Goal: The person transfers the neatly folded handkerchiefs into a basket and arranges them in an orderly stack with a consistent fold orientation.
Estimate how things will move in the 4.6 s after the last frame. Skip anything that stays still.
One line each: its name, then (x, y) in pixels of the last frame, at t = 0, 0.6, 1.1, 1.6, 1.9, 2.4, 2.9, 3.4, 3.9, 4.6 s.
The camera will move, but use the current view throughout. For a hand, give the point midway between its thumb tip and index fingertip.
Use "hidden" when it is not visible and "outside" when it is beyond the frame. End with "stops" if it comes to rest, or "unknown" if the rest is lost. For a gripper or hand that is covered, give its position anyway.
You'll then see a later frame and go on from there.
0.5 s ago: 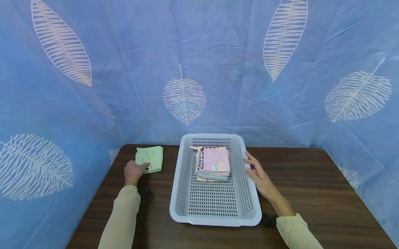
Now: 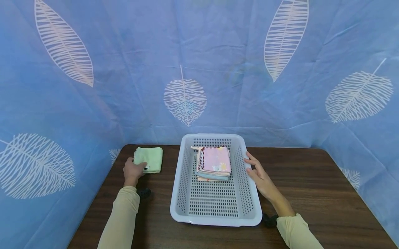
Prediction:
folded light green handkerchief: (149, 159) (149, 156) (146, 154) (147, 150) (149, 147) (150, 145) (157, 143) (163, 141) (168, 139) (177, 139)
left hand: (145, 162) (147, 158) (145, 155) (146, 152) (148, 150) (150, 147) (155, 146) (159, 143) (164, 141) (173, 140)

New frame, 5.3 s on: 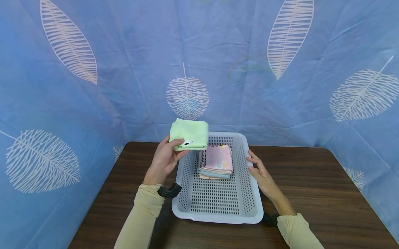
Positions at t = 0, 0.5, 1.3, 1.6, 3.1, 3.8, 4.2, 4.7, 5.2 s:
folded light green handkerchief: (190, 134) (196, 133) (209, 133) (214, 134) (219, 146) (219, 148) (219, 149) (219, 153) hidden
left hand: (185, 135) (192, 134) (205, 133) (210, 135) (215, 144) (214, 145) (215, 147) (214, 149) unknown

